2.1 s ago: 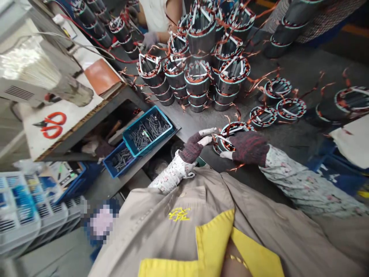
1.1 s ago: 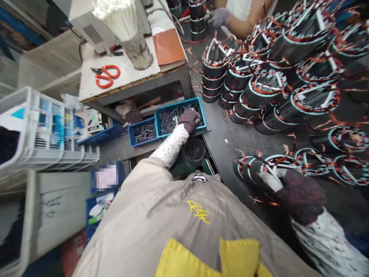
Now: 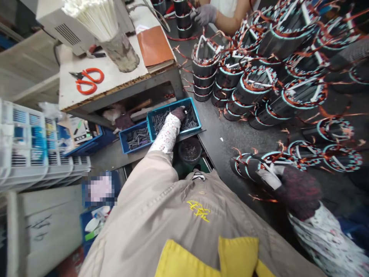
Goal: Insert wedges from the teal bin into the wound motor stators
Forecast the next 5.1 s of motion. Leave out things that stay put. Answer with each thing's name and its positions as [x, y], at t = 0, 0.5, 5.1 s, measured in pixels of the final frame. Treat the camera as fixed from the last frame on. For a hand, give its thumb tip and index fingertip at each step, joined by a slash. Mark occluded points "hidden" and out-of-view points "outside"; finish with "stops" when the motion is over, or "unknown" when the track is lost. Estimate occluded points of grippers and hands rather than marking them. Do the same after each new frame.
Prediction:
wound motor stator: [245, 167] [246, 168] [275, 163]
right hand: [260, 169]/[262, 179] [259, 170]/[262, 179] [290, 162]/[294, 153]

